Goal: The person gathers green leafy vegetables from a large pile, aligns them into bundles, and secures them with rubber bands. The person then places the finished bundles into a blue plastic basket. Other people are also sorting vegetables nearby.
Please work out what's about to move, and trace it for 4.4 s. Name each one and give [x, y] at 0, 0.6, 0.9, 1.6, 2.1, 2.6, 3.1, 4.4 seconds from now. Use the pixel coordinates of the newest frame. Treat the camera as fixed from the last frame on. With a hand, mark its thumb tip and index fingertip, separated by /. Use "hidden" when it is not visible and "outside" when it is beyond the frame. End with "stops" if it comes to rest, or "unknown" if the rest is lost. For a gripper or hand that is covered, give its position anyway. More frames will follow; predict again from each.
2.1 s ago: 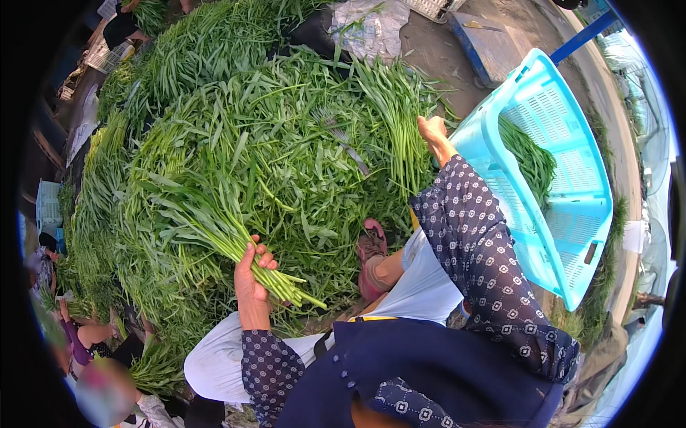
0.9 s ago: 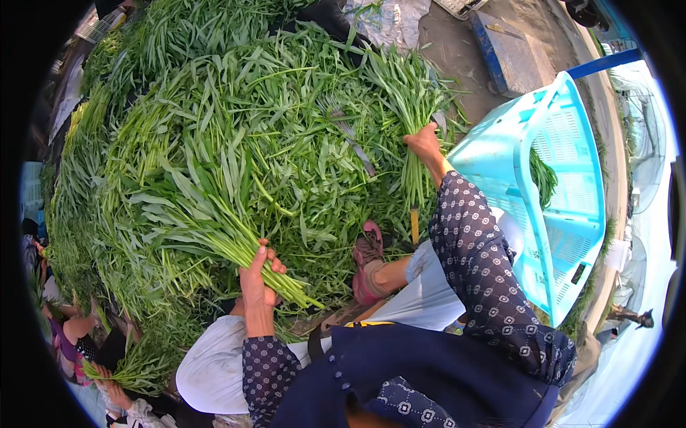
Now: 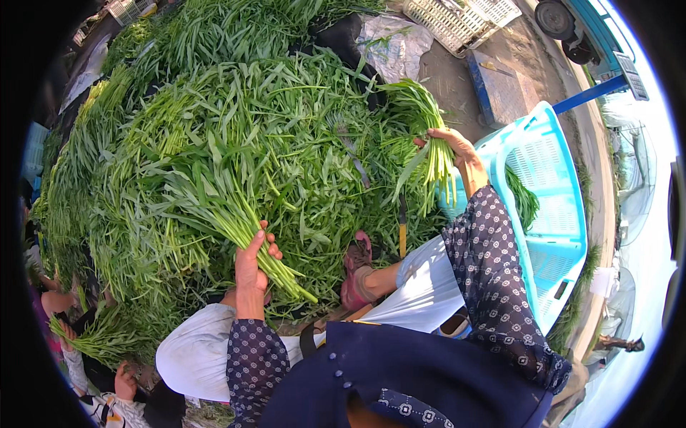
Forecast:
bundle of water spinach: [230, 219] [242, 226] [248, 236] [242, 235] [192, 214] [251, 210] [256, 209] [261, 212]
small bunch of water spinach: [431, 134] [317, 174] [302, 197] [308, 200] [389, 142] hidden hidden hidden
left hand: [264, 230]/[266, 221] [295, 243]/[283, 222] [300, 252]/[291, 235] [286, 263]/[276, 249] [232, 236]/[232, 227] [264, 219]/[274, 222] [257, 229]/[266, 214] [298, 244]/[280, 226]
right hand: [429, 137]/[426, 136] [296, 187]/[323, 140] [280, 206]/[293, 169] [297, 209]/[306, 188] [376, 142]/[382, 136] [261, 236]/[263, 214] [267, 233]/[273, 218] [266, 238]/[272, 228]

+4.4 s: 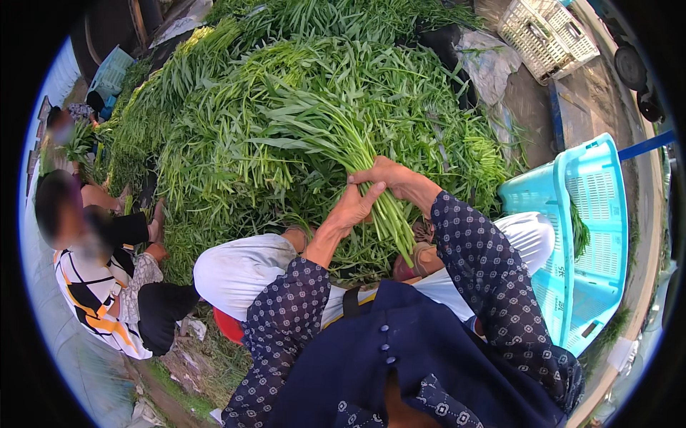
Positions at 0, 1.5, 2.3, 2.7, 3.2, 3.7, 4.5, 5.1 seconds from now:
bundle of water spinach: [354, 155] [397, 195] [438, 150] [440, 152] [440, 153] [439, 155] [436, 156] [439, 150]
yellow-handled knife: hidden hidden [455, 218] [463, 246] [470, 169] [469, 171] [468, 163] [468, 180]
left hand: [383, 184]/[365, 176] [402, 204]/[436, 138] [450, 151]/[445, 142] [452, 157]/[450, 148] [450, 159]/[451, 150] [450, 162]/[450, 150] [450, 161]/[449, 149] [459, 144]/[459, 137]
right hand: [352, 179]/[357, 176] [416, 223]/[401, 196] [454, 234]/[460, 238] [469, 259]/[475, 257] [479, 185]/[482, 186] [479, 183]/[478, 188] [479, 185]/[482, 184] [474, 201]/[479, 205]

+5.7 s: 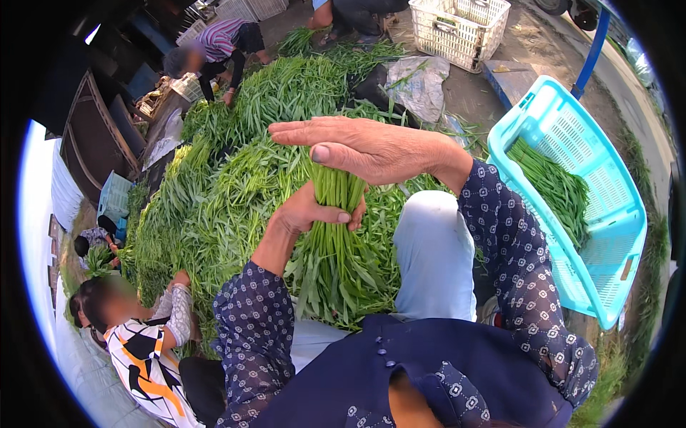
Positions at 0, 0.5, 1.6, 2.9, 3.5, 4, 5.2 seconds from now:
bundle of water spinach: [334, 230] [314, 248] [310, 253] [305, 278] [340, 276] [324, 269] [327, 253]
yellow-handled knife: [457, 197] [478, 202] stops
red rubber band: hidden hidden hidden [322, 232] [347, 242] [352, 235] [327, 232]
left hand: [354, 219]/[358, 206] [295, 202]/[294, 180] [299, 220]/[301, 190] [311, 279]/[322, 243] [356, 273]/[358, 242] [336, 254]/[335, 241] [329, 223]/[317, 209]
right hand: [313, 166]/[284, 151] [506, 175]/[477, 168] [509, 315]/[508, 310] [374, 196]/[345, 205] [347, 286]/[318, 199] [385, 251]/[379, 236] [365, 241]/[345, 239]

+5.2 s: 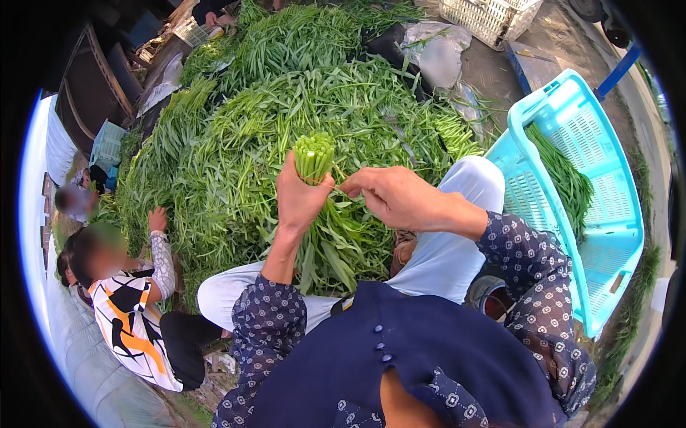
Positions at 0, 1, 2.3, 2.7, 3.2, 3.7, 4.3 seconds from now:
bundle of water spinach: [324, 209] [324, 219] [258, 173] [183, 191] [264, 64] [589, 89] [515, 205]
red rubber band: [327, 184] [300, 177] [140, 147] [145, 109] [167, 37] [552, 17] [491, 169]
left hand: [330, 176]/[318, 158] [321, 192]/[314, 137] [181, 140]/[193, 130] [120, 188]/[131, 180] [225, 49]/[215, 38] [527, 69]/[489, 4] [302, 158]/[288, 144]
right hand: [369, 200]/[346, 194] [336, 164]/[337, 114] [295, 76]/[315, 41] [410, 76]/[393, 79] [356, 148]/[426, 18] [615, 145]/[621, 124] [506, 217]/[515, 197]

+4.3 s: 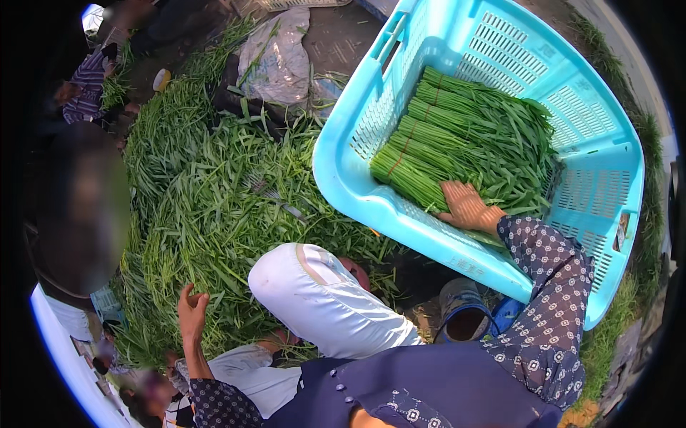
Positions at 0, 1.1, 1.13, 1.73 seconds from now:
left hand: [204, 295]/[191, 284] [208, 318]/[200, 310] [206, 311]/[200, 305] [226, 253]/[220, 249]
right hand: [439, 216]/[442, 183] [312, 126]/[317, 124] [295, 152]/[302, 149] [303, 202]/[307, 192]

